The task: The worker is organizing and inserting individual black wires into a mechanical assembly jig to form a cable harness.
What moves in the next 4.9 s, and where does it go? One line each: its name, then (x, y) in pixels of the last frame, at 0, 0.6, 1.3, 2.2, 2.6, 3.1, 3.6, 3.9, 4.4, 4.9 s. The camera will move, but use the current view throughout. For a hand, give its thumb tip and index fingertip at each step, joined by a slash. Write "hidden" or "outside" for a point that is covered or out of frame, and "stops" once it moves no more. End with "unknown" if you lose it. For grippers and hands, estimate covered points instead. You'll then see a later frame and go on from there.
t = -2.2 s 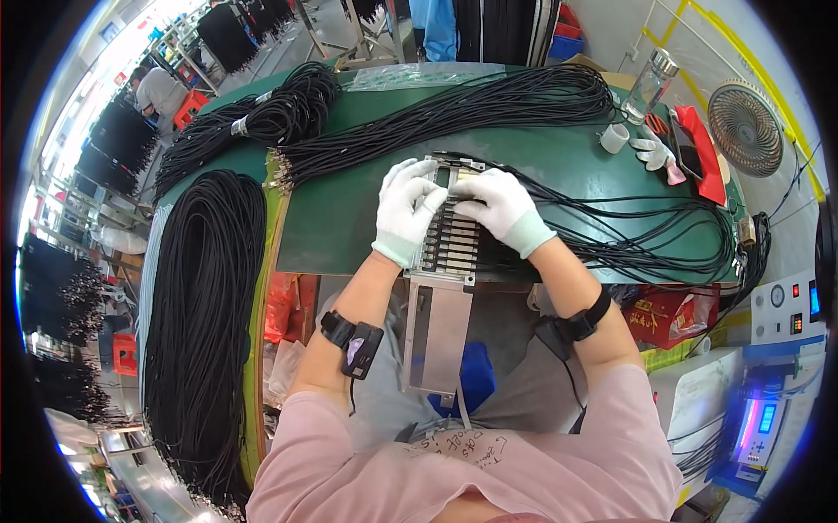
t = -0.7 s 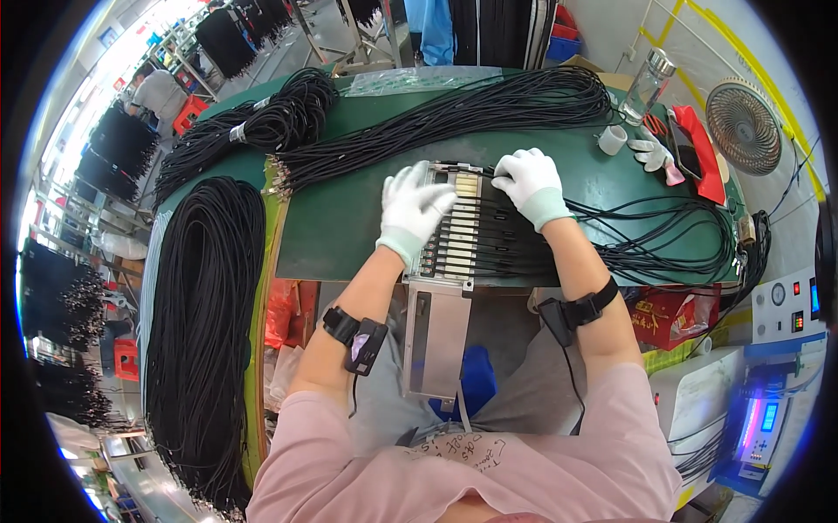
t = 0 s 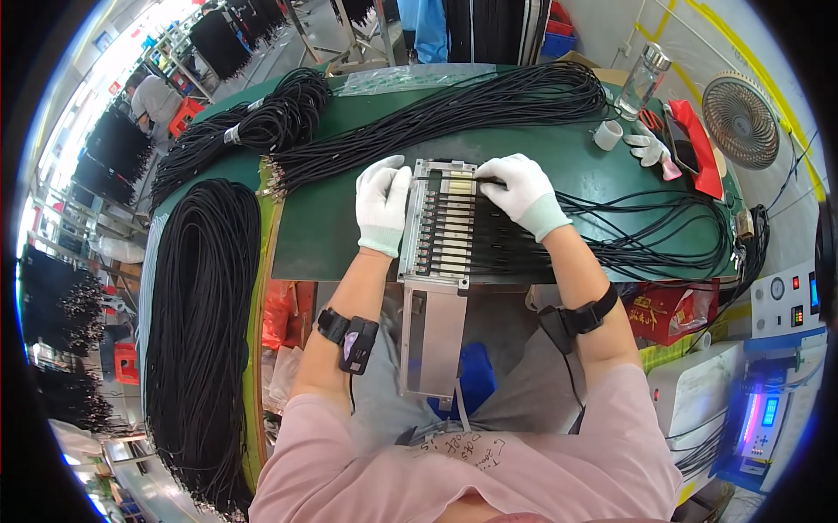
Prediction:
left hand: (414, 177)/(411, 182) (402, 175)/(401, 178) (456, 202)/(453, 183) (447, 197)/(443, 182) (440, 189)/(435, 185) (412, 174)/(407, 176) (410, 175)/(408, 171) (423, 175)/(421, 170) (457, 198)/(453, 181) (416, 166)/(412, 161)
right hand: (473, 192)/(476, 181) (479, 186)/(485, 186) (479, 180)/(486, 177) (492, 170)/(494, 164) (455, 192)/(459, 185) (477, 182)/(476, 175) (486, 173)/(487, 171) (483, 175)/(484, 172) (488, 168)/(492, 163) (492, 163)/(492, 160)

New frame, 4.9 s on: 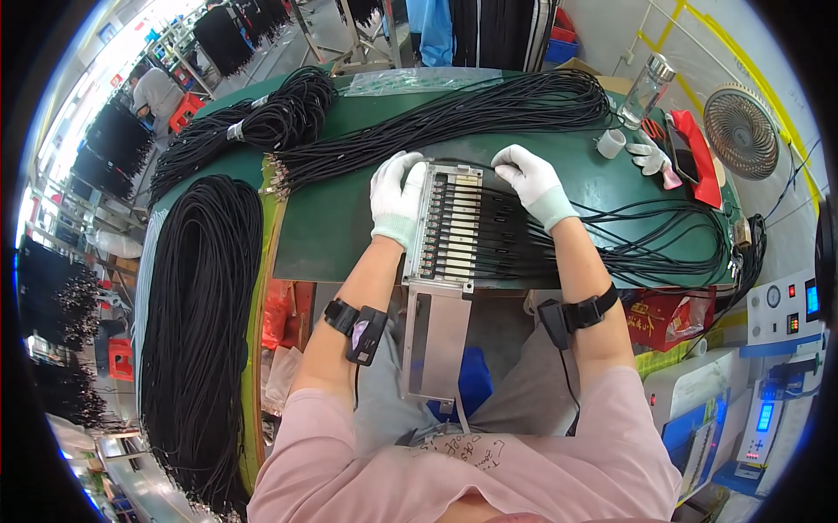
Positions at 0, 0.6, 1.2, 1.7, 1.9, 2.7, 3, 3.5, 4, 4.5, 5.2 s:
hinged metal cable jig: hidden hidden hidden hidden hidden hidden hidden hidden hidden (692, 480) (699, 444)
small bunch of black cables: (613, 245) (616, 247) (618, 247) (615, 246) (616, 246) (616, 247) (616, 246) (625, 260) stops
left hand: (423, 169)/(419, 163) (423, 173)/(419, 172) (437, 184)/(432, 182) (412, 174)/(407, 176) (412, 175)/(407, 176) (416, 177)/(411, 179) (417, 178)/(412, 180) (417, 179)/(413, 178) (418, 177)/(419, 176) (418, 175)/(422, 172) (529, 301)/(542, 299)
right hand: (498, 168)/(499, 166) (494, 182)/(489, 180) (468, 185)/(469, 178) (476, 181)/(473, 175) (488, 174)/(484, 170) (488, 171)/(479, 170) (484, 181)/(476, 176) (489, 205)/(471, 186) (450, 377)/(420, 371) (498, 216)/(498, 180) (701, 466)/(698, 475)

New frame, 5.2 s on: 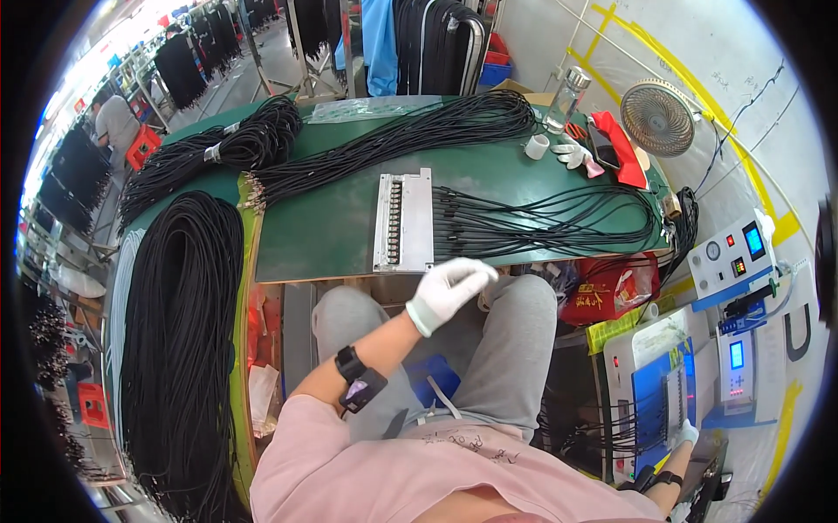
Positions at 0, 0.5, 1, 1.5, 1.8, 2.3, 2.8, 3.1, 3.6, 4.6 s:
hinged metal cable jig: (405, 221) (405, 221) (405, 221) (405, 221) (405, 221) (410, 208) (687, 181) (811, 349) (684, 406) (683, 393)
hinged metal cable jig: (676, 399) (670, 396) (675, 391) (532, 290) (440, 259) (433, 263) (457, 256) (480, 215) (480, 218) (460, 214)
small bunch of black cables: (543, 224) (543, 224) (543, 224) (543, 224) (543, 224) (476, 198) (638, 246) (656, 402) (638, 431) (636, 423)
small bunch of black cables: (596, 429) (596, 429) (603, 428) (529, 345) (511, 319) (499, 323) (501, 320) (486, 296) (467, 298) (456, 302)
left hand: (478, 275)/(489, 273) (470, 318)/(478, 316) (467, 315)/(472, 313) (494, 324)/(501, 285) (432, 291)/(433, 265) (428, 293)/(430, 267) (417, 270)/(424, 243) (400, 211)/(407, 199) (385, 207)/(395, 196) (372, 205)/(381, 193)
right hand: (685, 416)/(685, 425) (691, 400)/(683, 413) (701, 407)/(693, 411) (595, 253)/(585, 254) (435, 185)/(442, 168) (399, 183)/(413, 167) (766, 218)/(759, 203) (805, 369)/(797, 354) (695, 420)/(683, 430) (676, 416)/(672, 434)

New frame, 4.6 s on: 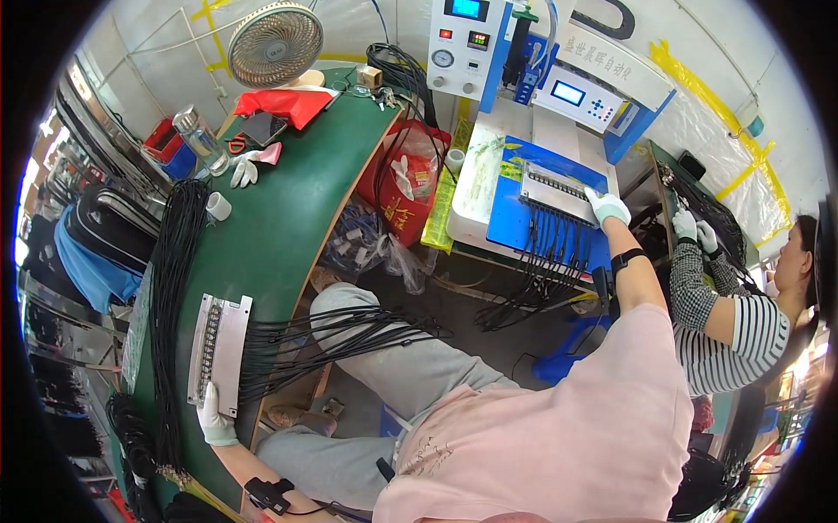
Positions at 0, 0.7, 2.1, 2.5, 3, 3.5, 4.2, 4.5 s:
hinged metal cable jig: (558, 194) (546, 178) (546, 178) (546, 178) (546, 178) (546, 178) hidden hidden
hinged metal cable jig: (219, 354) (217, 350) (246, 328) (260, 318) (264, 323) (257, 325) (250, 346) (259, 337)
small bunch of black cables: (334, 343) (333, 340) (300, 339) (291, 353) (291, 353) (291, 353) (291, 353) (290, 363)
left hand: (208, 386)/(202, 368) (206, 381)/(203, 364) (257, 382)/(231, 368) (248, 398)/(236, 384) (257, 398)/(242, 386) (248, 415)/(236, 402) (249, 431)/(206, 417) (269, 397)/(224, 375)
right hand: (586, 191)/(603, 200) (602, 275)/(614, 243) (259, 276)/(279, 274) (261, 270)/(283, 266) (273, 275)/(294, 273) (259, 269)/(275, 269) (344, 333)/(327, 316) (323, 375)/(297, 365)

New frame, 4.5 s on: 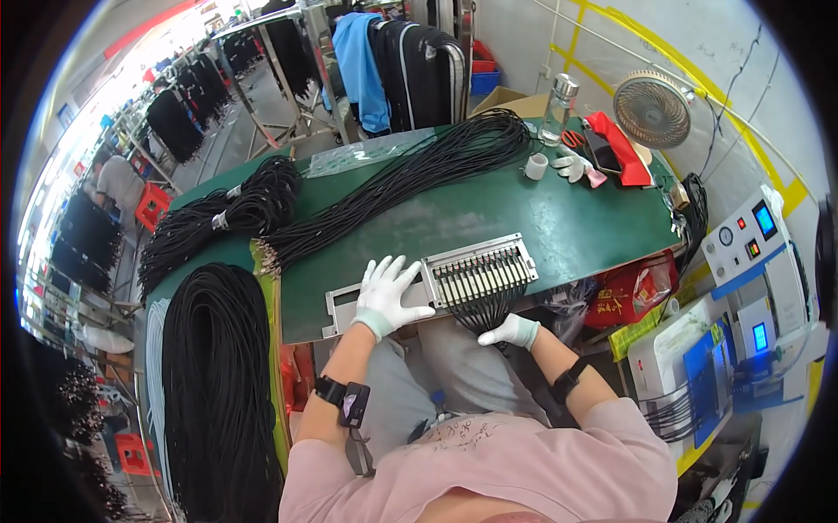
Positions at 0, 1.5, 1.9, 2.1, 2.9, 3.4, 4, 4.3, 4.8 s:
hinged metal cable jig: (477, 273) (463, 249) stops
small bunch of black cables: (482, 314) (479, 326) (409, 268) (377, 185) hidden hidden hidden hidden hidden
long looped bundle of black cables: (397, 182) (397, 182) (397, 182) (397, 182) (406, 191) (417, 182) (394, 194) (400, 198) (395, 209)
left hand: (428, 313)/(414, 262) (432, 271)/(463, 290) (288, 273)/(322, 272) (277, 232)/(309, 238) (315, 249)/(320, 204) (308, 251)/(311, 233) (285, 227)/(291, 191) (416, 170)/(398, 146) (474, 197)/(447, 157)
right hand: (480, 344)/(463, 315) (521, 348)/(521, 336) (575, 216)/(562, 203) (474, 119)/(459, 107) (509, 223)/(513, 198) (512, 219)/(516, 201) (507, 217)/(510, 209) (507, 214)/(508, 214) (483, 190)/(487, 191)

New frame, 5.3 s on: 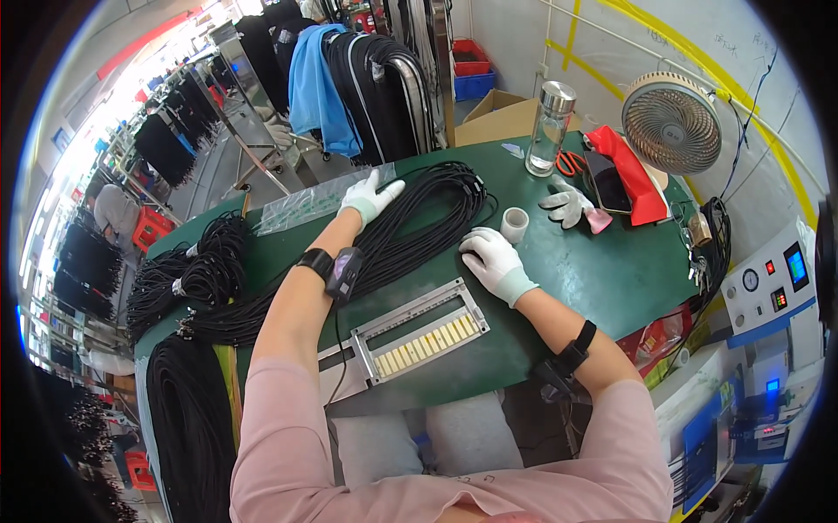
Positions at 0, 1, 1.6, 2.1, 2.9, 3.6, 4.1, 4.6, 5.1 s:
hinged metal cable jig: (420, 332) (429, 360) (419, 360) stops
long looped bundle of black cables: (367, 261) (354, 287) (356, 290) (350, 298) (350, 298) (350, 298) (320, 311) (292, 324) (296, 323)
small roll of clear wrapping film: (513, 225) (513, 225) (549, 256) (493, 315) (514, 342) (432, 203) (439, 243) (453, 243) (459, 243)
left hand: (410, 193)/(375, 165) (453, 266)/(439, 232) (456, 272)/(440, 229) (491, 339)/(490, 328) (472, 350)/(466, 349) (431, 264)/(443, 274) (435, 257)/(447, 261) (456, 264)/(458, 271) (456, 273)/(459, 276)
right hand: (466, 256)/(466, 249) (478, 329)/(476, 304) (559, 251)/(555, 246) (509, 309)/(498, 288) (512, 344)/(497, 315) (428, 221)/(427, 189) (432, 251)/(459, 239) (443, 254)/(469, 242) (452, 248)/(474, 235)

